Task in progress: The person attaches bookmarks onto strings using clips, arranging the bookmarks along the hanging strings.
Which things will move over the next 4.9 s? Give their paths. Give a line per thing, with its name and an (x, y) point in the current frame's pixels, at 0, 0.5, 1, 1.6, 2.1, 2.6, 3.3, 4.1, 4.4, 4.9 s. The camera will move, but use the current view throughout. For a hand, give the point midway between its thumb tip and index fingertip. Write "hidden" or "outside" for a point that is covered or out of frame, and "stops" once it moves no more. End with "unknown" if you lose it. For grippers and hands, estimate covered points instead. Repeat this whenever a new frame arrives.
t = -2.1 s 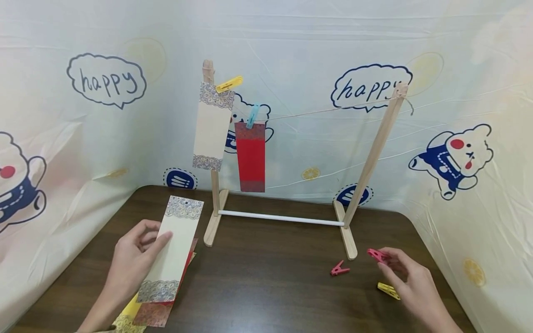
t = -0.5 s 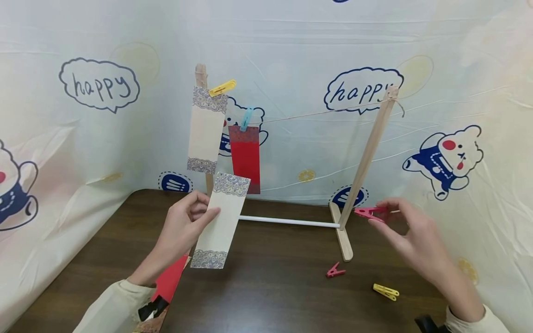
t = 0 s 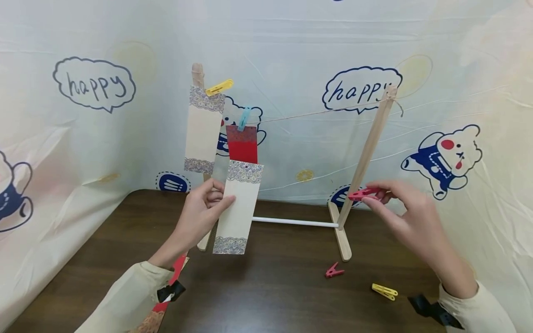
cream bookmark with patterned ends: (238, 207) (256, 196) (270, 185) (273, 173) (278, 174) (280, 175) (275, 168) (279, 165) stops
red clip: (361, 194) (350, 165) (314, 126) (286, 101) (289, 111) (285, 127) stops
left hand: (224, 197) (241, 186) (255, 174) (258, 163) (263, 165) (264, 166) (256, 168) (243, 193) (237, 200) (222, 211)
right hand: (360, 197) (346, 166) (308, 123) (279, 94) (278, 104) (272, 121) (272, 124) (298, 154) (307, 165) (315, 189)

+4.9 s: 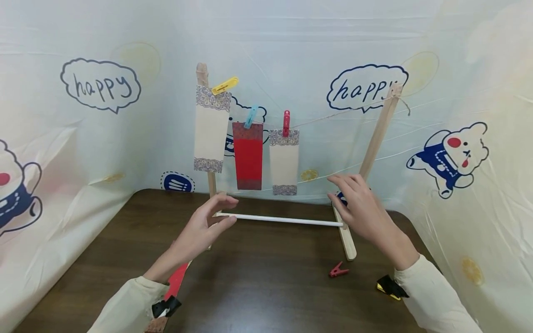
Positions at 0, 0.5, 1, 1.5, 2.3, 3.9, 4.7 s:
red bookmark with patterned ends: (176, 280) (176, 280) (176, 280) (176, 280) (166, 286) (172, 263) (168, 260)
left hand: (227, 210) (217, 218) (203, 233) (176, 243) (159, 277) (158, 263) (161, 254)
right hand: (320, 188) (324, 209) (334, 231) (336, 252) (337, 265) (337, 269) (332, 275)

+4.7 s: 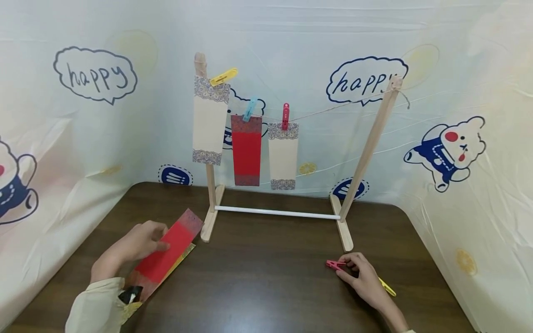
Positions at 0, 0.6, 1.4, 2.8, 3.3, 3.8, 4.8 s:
red bookmark with patterned ends: (167, 253) (193, 244) (257, 232) (309, 186) (320, 175) (320, 171) (319, 166)
red clip: (336, 265) (339, 261) (365, 240) (388, 169) (374, 137) (346, 102) (329, 116)
left hand: (159, 247) (186, 240) (244, 231) (294, 184) (304, 174) (303, 169) (303, 165)
right hand: (330, 267) (333, 263) (359, 242) (377, 169) (364, 132) (340, 95) (324, 108)

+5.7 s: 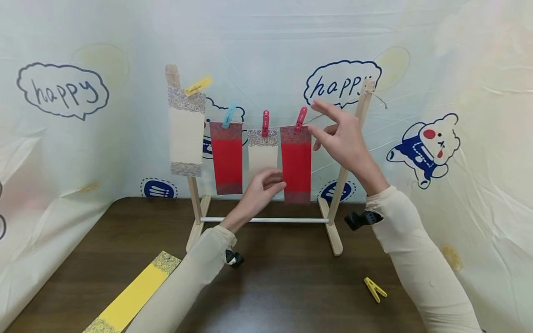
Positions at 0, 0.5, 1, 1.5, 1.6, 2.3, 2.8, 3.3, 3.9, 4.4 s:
left hand: (277, 179) (264, 197) (250, 208) (238, 219) (235, 220) (216, 233) (203, 242) (186, 250) (168, 258) (142, 267)
right hand: (302, 114) (312, 146) (315, 178) (321, 199) (322, 203) (334, 223) (341, 237) (347, 251) (351, 265) (360, 268)

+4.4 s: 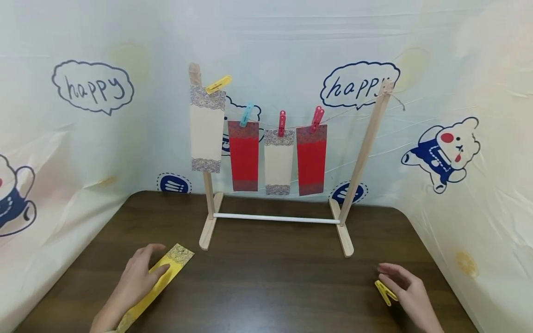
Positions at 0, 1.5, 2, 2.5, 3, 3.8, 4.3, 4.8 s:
yellow bookmark with patterned ends: (152, 289) (161, 293) (163, 278) (182, 273) (191, 277) (213, 266) (243, 249) (262, 235)
yellow clip: (385, 292) (386, 291) (385, 291) (384, 293) (405, 282) (432, 262) (434, 255) (430, 251)
left hand: (159, 258) (157, 283) (157, 262) (171, 260) (180, 261) (201, 254) (223, 241) (239, 229)
right hand: (372, 270) (366, 288) (376, 290) (383, 298) (401, 284) (430, 259) (430, 254) (425, 249)

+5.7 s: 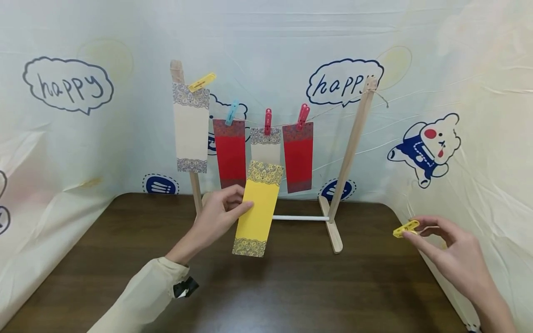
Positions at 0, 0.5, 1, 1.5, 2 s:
yellow bookmark with patterned ends: (258, 208) (283, 193) (308, 183) (330, 170) hidden
yellow clip: (406, 228) (400, 217) (395, 196) (384, 159) hidden
left hand: (246, 203) (270, 187) (294, 177) (314, 164) unknown
right hand: (401, 230) (396, 220) (391, 198) (376, 158) unknown

